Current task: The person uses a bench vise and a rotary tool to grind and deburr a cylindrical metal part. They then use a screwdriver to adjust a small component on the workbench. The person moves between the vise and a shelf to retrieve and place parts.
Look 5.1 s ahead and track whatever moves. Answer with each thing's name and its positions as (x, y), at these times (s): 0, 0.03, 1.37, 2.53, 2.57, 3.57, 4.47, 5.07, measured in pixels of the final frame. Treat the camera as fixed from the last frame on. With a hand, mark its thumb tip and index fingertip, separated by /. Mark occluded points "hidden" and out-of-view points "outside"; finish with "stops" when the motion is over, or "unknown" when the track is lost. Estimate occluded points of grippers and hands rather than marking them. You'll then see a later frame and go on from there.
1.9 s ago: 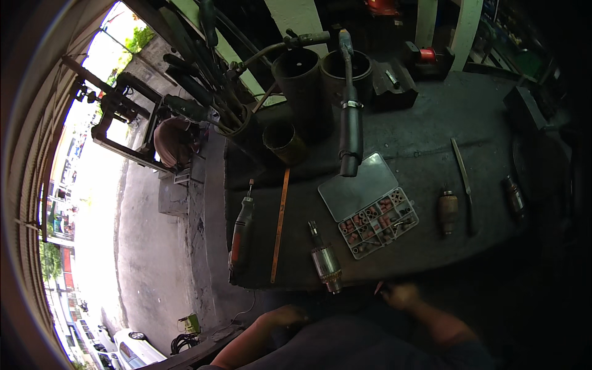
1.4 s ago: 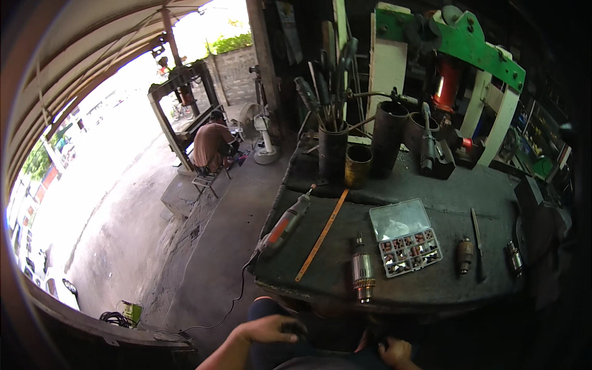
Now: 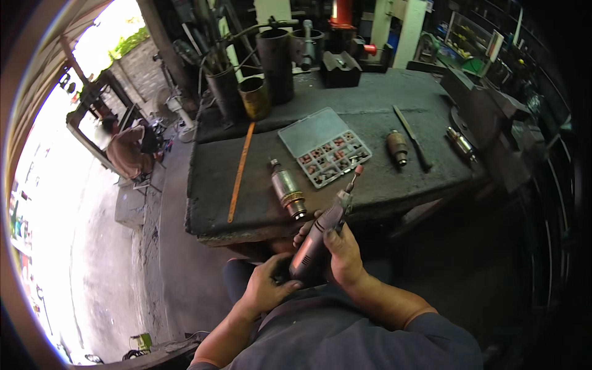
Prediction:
grey and red rotary tool: (321, 236) (323, 235) (314, 252) (248, 264) (246, 265) (248, 271) (269, 283) (287, 259)
left hand: (301, 284)/(289, 253) (301, 284)/(291, 256) (269, 281)/(264, 260) (273, 271)/(255, 244) (271, 273)/(252, 245) (272, 278)/(256, 253) (286, 292)/(260, 256) (244, 368)/(238, 367)
right hand: (330, 230)/(315, 214) (336, 228)/(319, 212) (319, 251)/(303, 248) outside outside outside (279, 296)/(267, 267) (286, 273)/(280, 255)

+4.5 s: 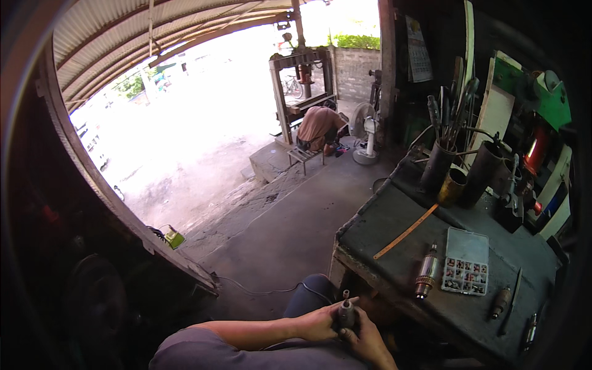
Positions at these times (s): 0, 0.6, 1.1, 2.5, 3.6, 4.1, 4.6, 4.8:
grey and red rotary tool: (346, 317) (379, 314) (387, 315) (405, 308) (448, 344) (427, 353) (442, 337) (438, 334)
left hand: (345, 333)/(359, 295) (227, 336)/(223, 331) (202, 321)/(195, 315) (121, 340)/(112, 353) (317, 284)/(318, 272) (438, 269)/(445, 263) (435, 270)/(441, 267) (436, 270)/(438, 267)
right hand: (338, 331)/(352, 306) (365, 322)/(375, 307) (374, 324)/(387, 301) (406, 319)/(410, 290) (466, 343)/(451, 329) (429, 339)/(426, 333) (436, 324)/(438, 331) (434, 323)/(436, 332)

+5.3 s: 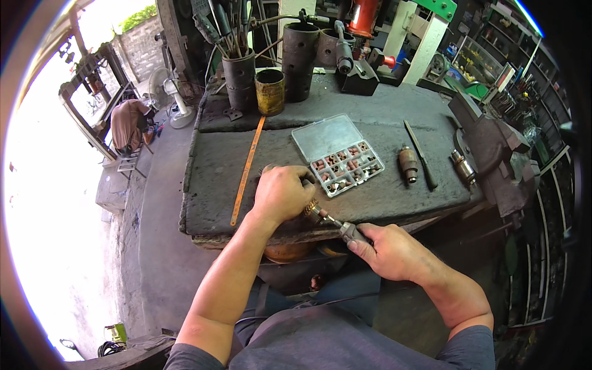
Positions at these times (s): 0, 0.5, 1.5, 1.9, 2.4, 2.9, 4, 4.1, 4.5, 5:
grey and red rotary tool: (366, 245) (367, 244) (365, 246) (362, 251) (363, 249) (362, 249) (361, 252) (359, 255) (360, 251) (360, 250)
right hand: (350, 244)/(362, 242) (350, 245)/(363, 242) (349, 247)/(360, 243) (346, 251)/(355, 246) (346, 251)/(354, 246) (347, 250)/(354, 246) (344, 254)/(354, 249) stops

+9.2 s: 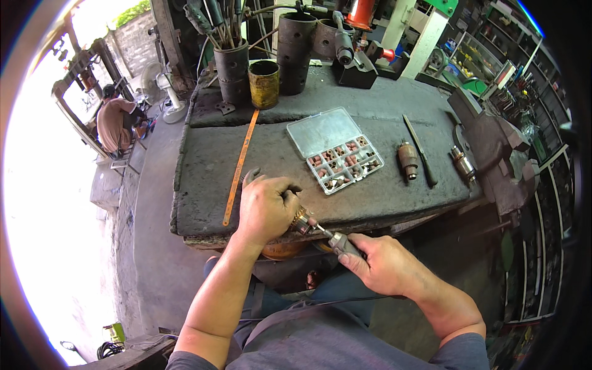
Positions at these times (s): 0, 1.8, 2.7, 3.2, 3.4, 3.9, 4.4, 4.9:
left hand: (288, 192)/(295, 189) (299, 186)/(297, 188) (296, 188)/(298, 186) (293, 192)/(296, 186) (293, 192)/(296, 187) (290, 191)/(296, 187) (298, 184)/(295, 180) (296, 185)/(299, 181)
right hand: (340, 259)/(348, 254) (343, 256)/(356, 249) (345, 251)/(358, 243) (341, 257)/(355, 249) (340, 257)/(355, 249) (339, 260)/(355, 250) (348, 251)/(360, 244) (342, 254)/(355, 246)

